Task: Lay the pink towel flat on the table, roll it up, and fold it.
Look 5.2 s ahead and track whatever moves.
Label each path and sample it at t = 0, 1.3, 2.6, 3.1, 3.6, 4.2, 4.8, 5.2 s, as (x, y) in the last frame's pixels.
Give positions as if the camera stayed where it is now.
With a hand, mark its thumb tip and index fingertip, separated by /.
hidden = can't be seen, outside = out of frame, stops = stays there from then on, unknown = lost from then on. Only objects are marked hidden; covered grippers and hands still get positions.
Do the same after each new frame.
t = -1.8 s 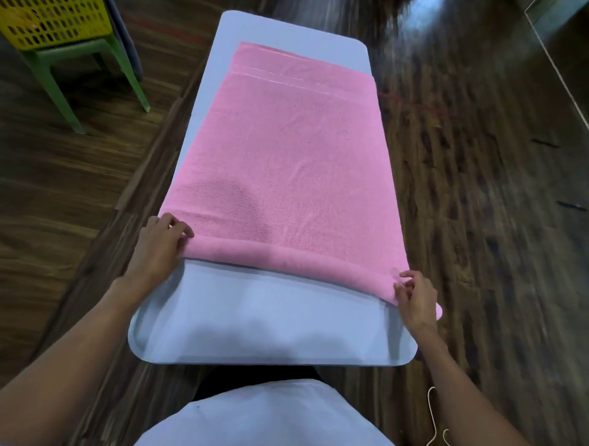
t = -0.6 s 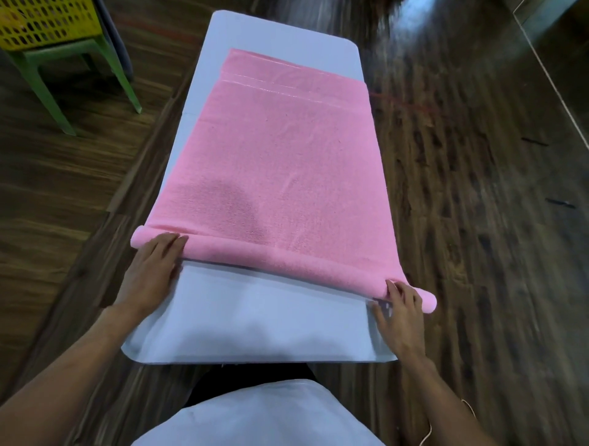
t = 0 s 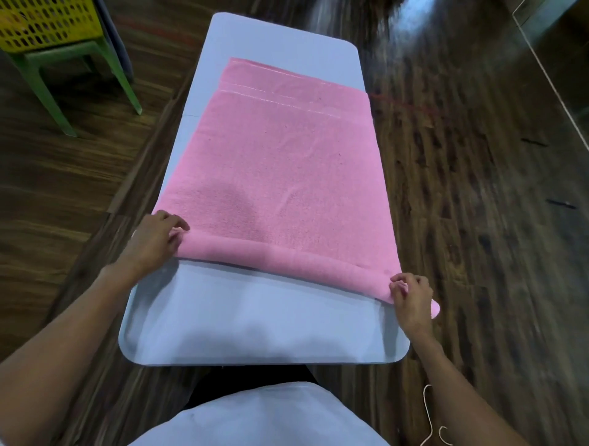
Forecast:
pink towel: (283, 182) (282, 184) (282, 190) (284, 194) (282, 200) (284, 201) (287, 206) (286, 205)
left hand: (173, 239)/(182, 231) (176, 261)/(190, 233) (173, 252)/(183, 239) (181, 247)/(186, 234) (166, 259)/(180, 243) (185, 262)/(190, 237) (181, 239)/(192, 230) (185, 254)/(196, 232)
right hand: (395, 286)/(395, 280) (378, 300)/(387, 286) (385, 298)/(385, 287) (386, 300)/(393, 293) (382, 302)/(379, 287) (377, 303)/(387, 288) (395, 287)/(392, 280) (380, 294)/(386, 282)

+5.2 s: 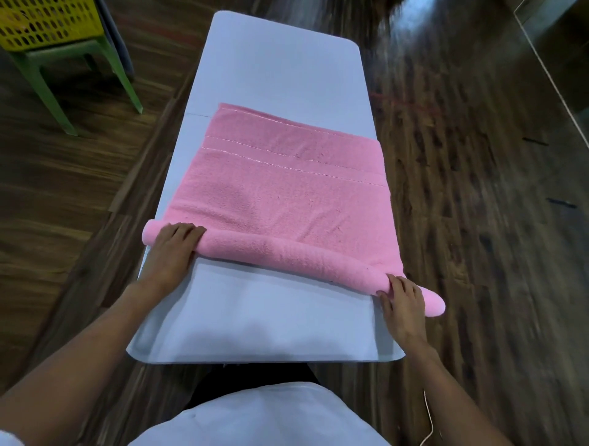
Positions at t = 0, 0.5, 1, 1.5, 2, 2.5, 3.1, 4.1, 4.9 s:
pink towel: (288, 204) (289, 209) (286, 213) (283, 218) (284, 217) (286, 224) (283, 215) (279, 206) (281, 215)
left hand: (187, 252)/(199, 231) (189, 237)/(200, 229) (186, 257)/(188, 242) (220, 247)/(216, 230) (275, 199)/(268, 187) (265, 159)/(256, 142) (241, 149)/(229, 133) (183, 274)/(186, 252) (176, 270)/(183, 264)
right hand: (382, 292)/(388, 280) (394, 286)/(396, 281) (371, 288)/(378, 281) (357, 263)/(360, 255) (341, 210)/(350, 200) (345, 170)/(358, 157) (324, 156)/(335, 144) (375, 285)/(370, 265) (384, 287)/(386, 274)

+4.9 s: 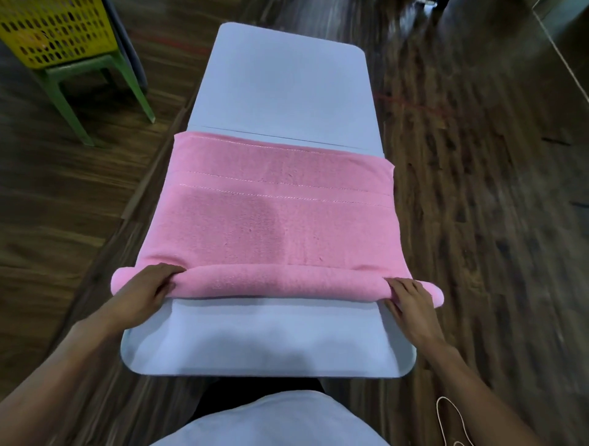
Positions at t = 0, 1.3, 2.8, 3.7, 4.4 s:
pink towel: (279, 225) (278, 225) (278, 241) (276, 251) (278, 239)
left hand: (173, 282)/(181, 275) (168, 261)/(171, 255) (166, 266)/(177, 252) (167, 268)/(175, 249) (175, 253)/(179, 228)
right hand: (386, 300)/(389, 286) (401, 274)/(398, 270) (386, 282)/(384, 267) (369, 283)/(371, 263) (377, 265)/(382, 248)

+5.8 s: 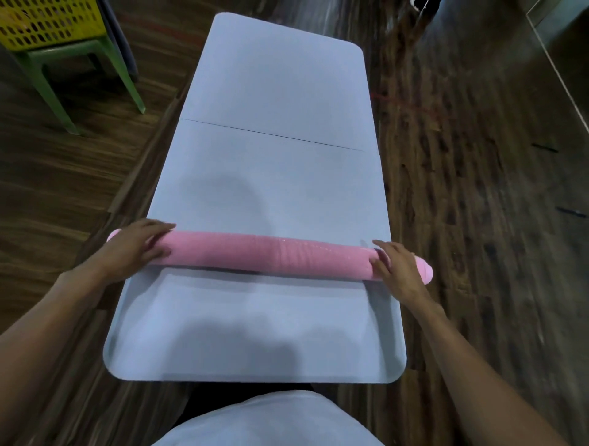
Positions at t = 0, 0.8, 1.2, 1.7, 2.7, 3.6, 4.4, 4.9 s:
pink towel: (270, 256) (265, 252) (272, 281) (291, 285) outside outside outside outside
left hand: (164, 248)/(169, 225) (258, 291)/(236, 289) (277, 303)/(267, 322) (293, 307)/(267, 313) outside outside outside outside
right hand: (370, 259)/(375, 245) (287, 288)/(305, 257) (282, 309)/(310, 271) (275, 317)/(322, 275) outside/(39, 195) outside outside outside

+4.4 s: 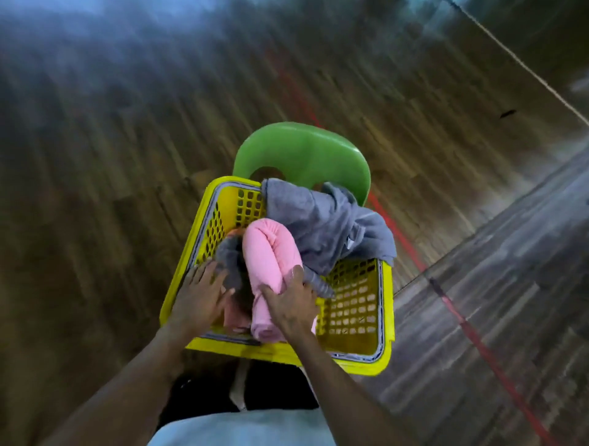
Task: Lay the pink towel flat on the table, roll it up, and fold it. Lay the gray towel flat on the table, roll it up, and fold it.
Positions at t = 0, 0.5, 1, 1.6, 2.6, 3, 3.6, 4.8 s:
pink towel: (273, 271) (244, 248) (251, 253) (300, 262) (300, 262) (300, 262) hidden hidden
gray towel: (327, 225) (327, 225) (327, 225) (320, 222) (486, 251) outside outside outside
left hand: (229, 290)/(223, 278) (222, 289)/(223, 276) (269, 244)/(272, 234) (300, 198)/(301, 196) outside outside outside outside
right hand: (261, 284)/(294, 268) (226, 293)/(266, 264) (293, 260)/(305, 242) (369, 228)/(368, 221) outside/(583, 298) outside outside outside

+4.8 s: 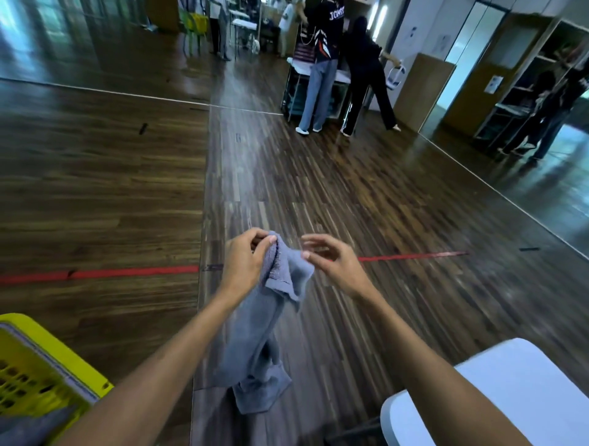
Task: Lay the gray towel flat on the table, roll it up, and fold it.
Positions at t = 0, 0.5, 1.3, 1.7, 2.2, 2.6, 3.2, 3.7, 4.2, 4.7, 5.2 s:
gray towel: (258, 322) (251, 319) (274, 339) (286, 328) (273, 340) (279, 332) (277, 341) (272, 349) (279, 350) (296, 355) (365, 370)
left hand: (273, 237)/(274, 240) (261, 223)/(261, 228) (278, 276)/(277, 275) (272, 290)/(268, 298) (281, 284)/(281, 285) (260, 302)/(256, 311) (275, 292)/(271, 297) (283, 304)/(287, 283) (279, 294)/(277, 299) (293, 323)/(292, 328) (364, 365)/(367, 369)
right hand: (301, 261)/(302, 245) (264, 293)/(271, 261) (278, 264)/(287, 269) (325, 266)/(328, 271) (291, 277)/(293, 279) (327, 264)/(332, 267) (301, 281)/(308, 285) (291, 297)/(284, 272) (312, 318)/(314, 309) (357, 314)/(355, 315) (472, 331)/(472, 337)

